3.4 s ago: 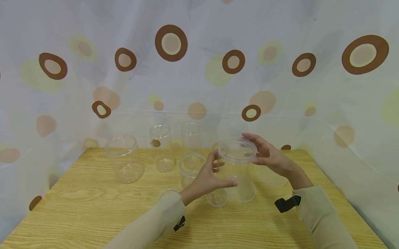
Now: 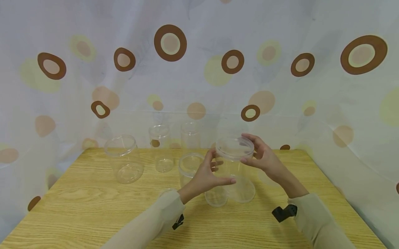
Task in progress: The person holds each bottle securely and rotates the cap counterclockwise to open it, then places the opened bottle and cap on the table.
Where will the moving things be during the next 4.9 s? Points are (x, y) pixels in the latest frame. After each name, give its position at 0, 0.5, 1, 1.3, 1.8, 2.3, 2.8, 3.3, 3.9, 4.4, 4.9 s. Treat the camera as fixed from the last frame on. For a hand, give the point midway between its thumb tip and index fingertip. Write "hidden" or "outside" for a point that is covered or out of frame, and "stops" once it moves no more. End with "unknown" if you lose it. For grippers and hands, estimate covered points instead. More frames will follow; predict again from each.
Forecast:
large clear plastic jar: (234, 170) (235, 171) (234, 170) (234, 170) (235, 171) (235, 171) (232, 162) (225, 151) (207, 141) (180, 144) (159, 153)
large clear round lid: (235, 147) (236, 148) (235, 146) (235, 147) (237, 146) (244, 136) (262, 124) (266, 124) (254, 134) (245, 147) (243, 151)
left hand: (232, 161) (233, 162) (232, 160) (233, 161) (232, 163) (233, 161) (229, 154) (222, 144) (204, 135) (179, 137) (158, 146)
right hand: (244, 146) (245, 145) (245, 145) (244, 145) (245, 142) (252, 134) (268, 125) (272, 125) (260, 134) (248, 143) (243, 147)

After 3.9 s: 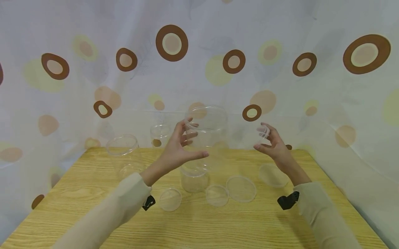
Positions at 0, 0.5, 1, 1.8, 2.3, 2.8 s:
large clear plastic jar: (208, 140) (181, 144) (160, 152) (143, 173) (141, 180) (141, 181)
large clear round lid: (256, 133) (247, 147) (245, 151) (238, 159) (237, 162) (237, 164)
left hand: (205, 134) (180, 137) (160, 145) (144, 165) (143, 171) (142, 173)
right hand: (261, 134) (249, 143) (244, 147) (238, 154) (236, 158) (236, 160)

